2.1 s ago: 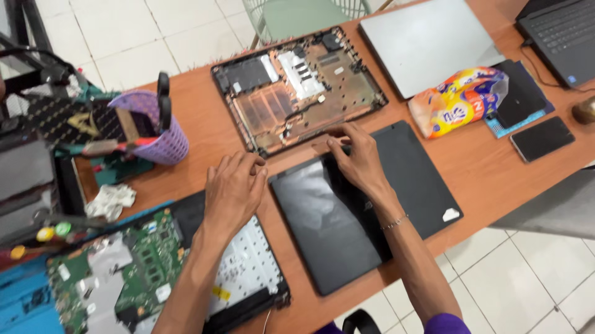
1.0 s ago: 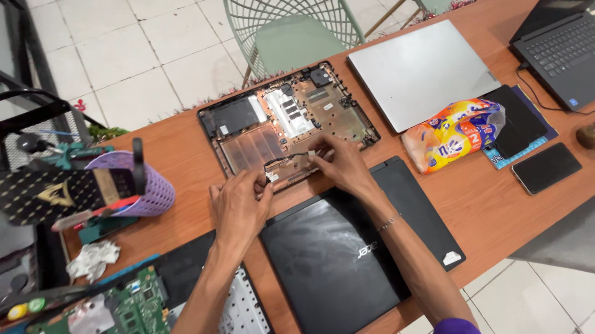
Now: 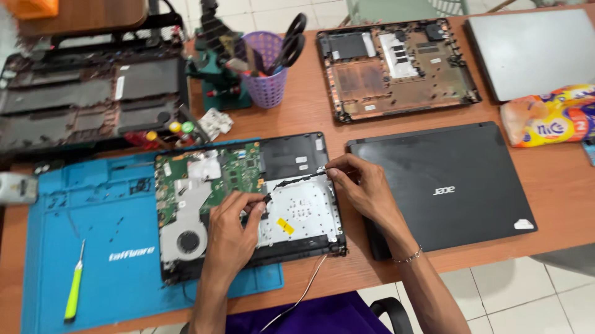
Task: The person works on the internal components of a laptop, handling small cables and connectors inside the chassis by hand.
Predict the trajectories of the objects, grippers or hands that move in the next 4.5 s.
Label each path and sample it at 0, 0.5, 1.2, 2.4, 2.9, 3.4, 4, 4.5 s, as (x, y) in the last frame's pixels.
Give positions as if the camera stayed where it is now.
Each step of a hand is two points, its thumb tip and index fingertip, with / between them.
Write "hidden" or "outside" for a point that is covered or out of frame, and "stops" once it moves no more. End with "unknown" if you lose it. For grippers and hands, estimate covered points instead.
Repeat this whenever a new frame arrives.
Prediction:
short black cable with connectors: (298, 180) (253, 194) (228, 213) (241, 225) (224, 248) (224, 248) (233, 244) (233, 244)
left hand: (262, 206)/(262, 200) (218, 228)/(217, 220) (166, 224)/(169, 216) (161, 261)/(162, 252) (188, 280)/(172, 265) (195, 272)/(192, 262) (201, 266)/(199, 256) (142, 284)/(141, 277)
right hand: (331, 172)/(330, 168) (286, 192)/(289, 186) (250, 218)/(248, 210) (227, 252)/(231, 243) (208, 265)/(216, 262) (204, 266)/(208, 261) (233, 251)/(233, 245) (231, 248)/(233, 243)

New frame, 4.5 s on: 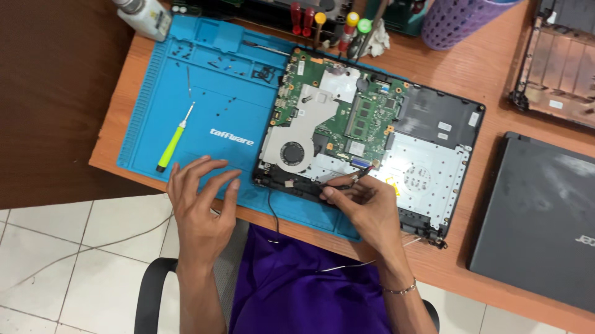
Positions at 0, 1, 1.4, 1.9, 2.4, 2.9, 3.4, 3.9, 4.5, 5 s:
short black cable with connectors: (333, 187) (331, 192) (367, 199) (375, 207) (363, 206) (365, 201) (356, 198) (338, 200) (308, 199) (305, 187)
left hand: (238, 183)/(238, 176) (238, 180)/(240, 172) (247, 177)/(250, 170) (287, 188)/(285, 175) (322, 205)/(323, 190) (324, 201)/(327, 188) (315, 197)/(323, 186) (300, 198)/(302, 186) (269, 198)/(268, 188) (267, 179)/(265, 171)
right hand: (328, 190)/(329, 185) (320, 194)/(323, 188) (361, 203)/(364, 194) (376, 210)/(378, 203) (365, 211)/(364, 204) (389, 206)/(393, 186) (380, 204)/(389, 176) (366, 195)/(371, 179) (334, 200)/(339, 181) (331, 188)/(337, 171)

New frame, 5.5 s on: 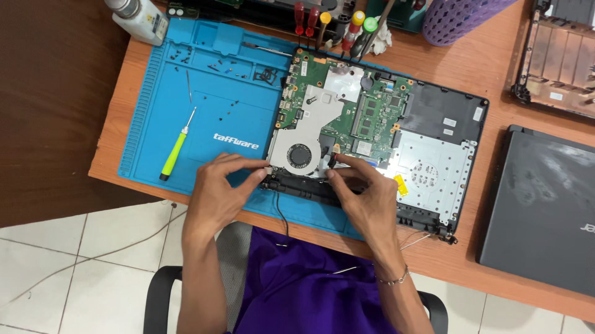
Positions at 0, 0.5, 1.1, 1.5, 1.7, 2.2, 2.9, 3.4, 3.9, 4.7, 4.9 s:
short black cable with connectors: (306, 178) (307, 177) (305, 178) (305, 179) (306, 178) (305, 179) (304, 182) (311, 174) (313, 161) (327, 168) (326, 167)
left hand: (265, 173)/(265, 163) (267, 166)/(262, 164) (264, 169)/(260, 166) (268, 171)/(262, 170) (269, 170)/(262, 170) (270, 168)/(261, 170) (267, 175)/(266, 168) (270, 175)/(269, 168) (272, 178)/(267, 172) (293, 199)/(288, 182) (293, 188)/(290, 177)
right hand: (331, 173)/(337, 157) (333, 172)/(340, 154) (322, 183)/(334, 153) (317, 187)/(331, 153) (319, 184)/(332, 151) (313, 190)/(326, 174) (298, 191)/(297, 175) (304, 176)/(310, 168) (326, 169)/(328, 155) (349, 153)/(361, 146) (348, 151)/(359, 145)

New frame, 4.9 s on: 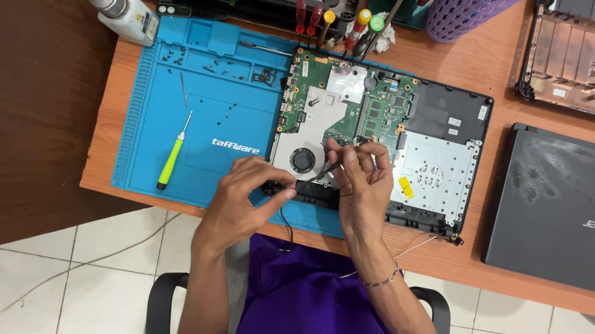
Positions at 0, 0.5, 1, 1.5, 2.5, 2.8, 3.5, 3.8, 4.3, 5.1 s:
short black cable with connectors: (326, 171) (312, 172) (314, 177) (310, 181) (300, 182) (293, 178) (291, 178) (292, 177) (290, 178) (286, 181)
left hand: (293, 194)/(289, 182) (267, 178)/(268, 168) (264, 179)/(266, 173) (261, 179)/(260, 171) (258, 183)/(264, 175) (256, 180)/(259, 173) (260, 181)/(263, 172) (262, 182)/(265, 175) (261, 185)/(264, 178) (259, 188)/(264, 180)
right hand: (348, 153)/(359, 147) (329, 186)/(332, 160) (341, 202)/(344, 184) (344, 193)/(343, 176) (310, 203)/(305, 179) (311, 203)/(290, 178) (307, 205)/(288, 180) (304, 204)/(282, 177) (303, 202)/(281, 177) (305, 209)/(282, 183)

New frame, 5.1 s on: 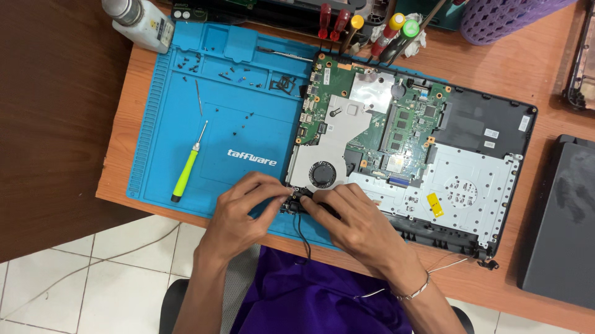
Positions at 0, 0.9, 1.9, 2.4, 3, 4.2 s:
right hand: (329, 222)/(305, 196) (322, 215)/(307, 190) (318, 213)/(302, 192) (319, 209)/(301, 191) (318, 211)/(300, 192) (315, 216)/(296, 194)

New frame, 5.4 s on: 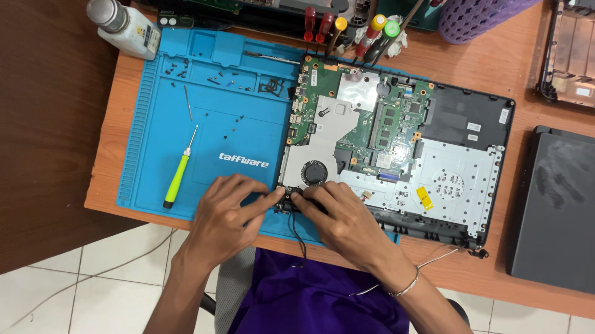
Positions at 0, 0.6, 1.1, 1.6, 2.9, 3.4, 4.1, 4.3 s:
short black cable with connectors: (297, 190) (304, 193) (309, 195) (309, 194) (316, 192) (313, 193) (311, 195) (319, 194)
left hand: (257, 210)/(280, 191) (264, 216)/(284, 193) (263, 217)/(282, 196) (255, 214)/(281, 192) (263, 211)/(286, 193) (258, 212)/(289, 193) (291, 236)/(301, 203) (315, 239)/(306, 202)
right hand: (319, 219)/(295, 195) (328, 220)/(317, 195) (335, 222)/(317, 197) (343, 221)/(321, 195) (354, 209)/(330, 187) (344, 213)/(322, 191) (350, 214)/(321, 193) (354, 211)/(332, 189)

